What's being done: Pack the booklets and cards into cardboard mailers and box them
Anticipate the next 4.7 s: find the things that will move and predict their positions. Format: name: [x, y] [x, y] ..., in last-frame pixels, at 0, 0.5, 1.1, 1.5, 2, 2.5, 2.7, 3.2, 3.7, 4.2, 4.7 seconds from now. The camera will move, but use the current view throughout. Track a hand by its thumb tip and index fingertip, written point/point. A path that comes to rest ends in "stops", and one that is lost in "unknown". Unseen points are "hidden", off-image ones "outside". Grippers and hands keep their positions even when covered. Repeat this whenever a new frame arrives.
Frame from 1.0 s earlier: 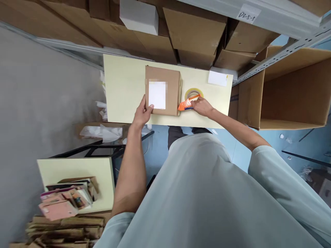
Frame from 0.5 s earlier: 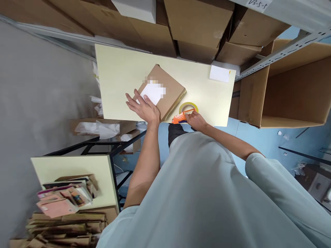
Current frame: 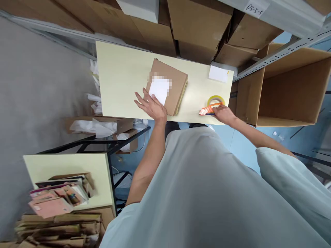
brown cardboard mailer: [167, 87] [166, 89] [152, 90] [140, 89] [153, 91] [156, 98] [156, 98] [154, 94] [124, 94] [124, 94] [140, 90]
orange and blue tape dispenser: [212, 107] [201, 75] [186, 92] [175, 111] [205, 95] [199, 95] [203, 90] [189, 79] outside outside hidden
left hand: [151, 95]/[143, 90] [151, 95]/[144, 88] [142, 85]/[133, 75] [166, 86]/[159, 77] [177, 97]/[174, 87] [181, 113]/[181, 108] [180, 112]/[181, 108] [175, 112]/[179, 108] [127, 5]/outside [99, 29]/[100, 1] [154, 107]/[155, 96]
right hand: [210, 115]/[214, 111] [200, 83]/[202, 76] [190, 95]/[188, 94] [180, 116]/[176, 112] [209, 101]/[207, 99] [205, 97]/[202, 98] [207, 95]/[205, 91] [189, 87]/[191, 83] outside outside [169, 111]/[172, 108]

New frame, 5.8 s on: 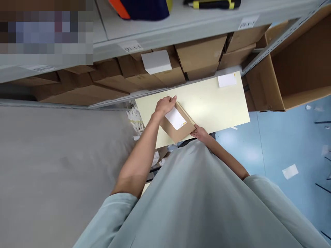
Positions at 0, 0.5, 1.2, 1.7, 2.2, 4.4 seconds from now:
brown cardboard mailer: [177, 121] [187, 111] [188, 112] [192, 109] [191, 108] [192, 104]
left hand: [176, 96]/[173, 100] [179, 114]/[172, 114] [173, 113]/[175, 116] [182, 124]/[180, 117] [169, 109]/[173, 110] [218, 85]/[216, 85]
right hand: [194, 122]/[190, 125] [200, 107]/[207, 104] [203, 106]/[206, 112] [207, 120]/[207, 109] [211, 99]/[208, 98] unknown

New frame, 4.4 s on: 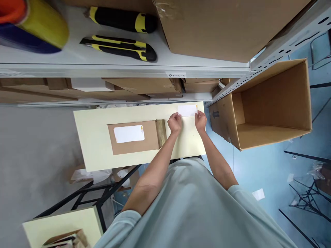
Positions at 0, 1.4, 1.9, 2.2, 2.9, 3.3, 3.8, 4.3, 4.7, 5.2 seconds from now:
white shipping label: [187, 110] [187, 109] [196, 109] [202, 107] [194, 134] [129, 174] outside outside outside outside
left hand: [179, 115]/[179, 114] [180, 110]/[180, 112] [193, 115]/[199, 110] [194, 115]/[198, 106] [194, 124]/[197, 127] [131, 176]/[142, 167] outside outside outside outside

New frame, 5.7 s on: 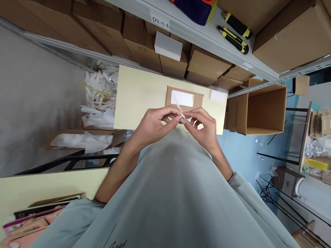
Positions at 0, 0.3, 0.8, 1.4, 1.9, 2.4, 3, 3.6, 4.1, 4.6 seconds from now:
white shipping label: [179, 108] [178, 106] [173, 102] [168, 108] [174, 103] [185, 97] [184, 102] [196, 104] [183, 109] [186, 99]
left hand: [184, 117]/[180, 119] [184, 114]/[181, 118] [177, 111]/[175, 115] [168, 107]/[166, 110] [117, 96]/[117, 96] unknown
right hand: [179, 120]/[179, 115] [180, 119]/[180, 116] [172, 115]/[173, 111] [164, 105]/[168, 111] [188, 107]/[190, 110] [185, 106]/[186, 109] [189, 120]/[187, 118] [204, 101]/[200, 102] [199, 119]/[195, 121] [197, 99]/[198, 103]

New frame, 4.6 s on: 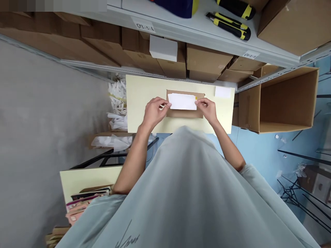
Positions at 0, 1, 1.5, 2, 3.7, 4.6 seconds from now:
brown cardboard mailer: [185, 105] [185, 105] [185, 105] [185, 105] [181, 108] [294, 141]
white shipping label: [183, 102] [183, 101] [182, 101] [183, 101] [180, 103] [294, 138]
left hand: [171, 104]/[170, 106] [172, 104]/[173, 105] [173, 104]/[173, 106] [177, 104]/[171, 106] [163, 115]/[166, 112] [283, 149]/[275, 136]
right hand: [194, 101]/[196, 104] [193, 100]/[194, 103] [193, 101]/[193, 103] [190, 103]/[193, 103] [198, 119]/[200, 112] [297, 157]/[292, 149]

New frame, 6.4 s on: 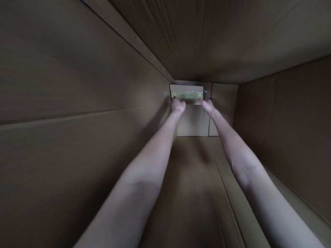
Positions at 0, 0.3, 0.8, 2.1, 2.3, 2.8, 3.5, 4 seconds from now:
large open cardboard box: [202, 114] [202, 114] [258, 144] [229, 239] outside outside outside hidden
left hand: [182, 103]/[179, 100] [210, 163]/[206, 155] outside outside outside unknown
right hand: [195, 102]/[200, 101] [205, 170]/[208, 156] outside outside outside unknown

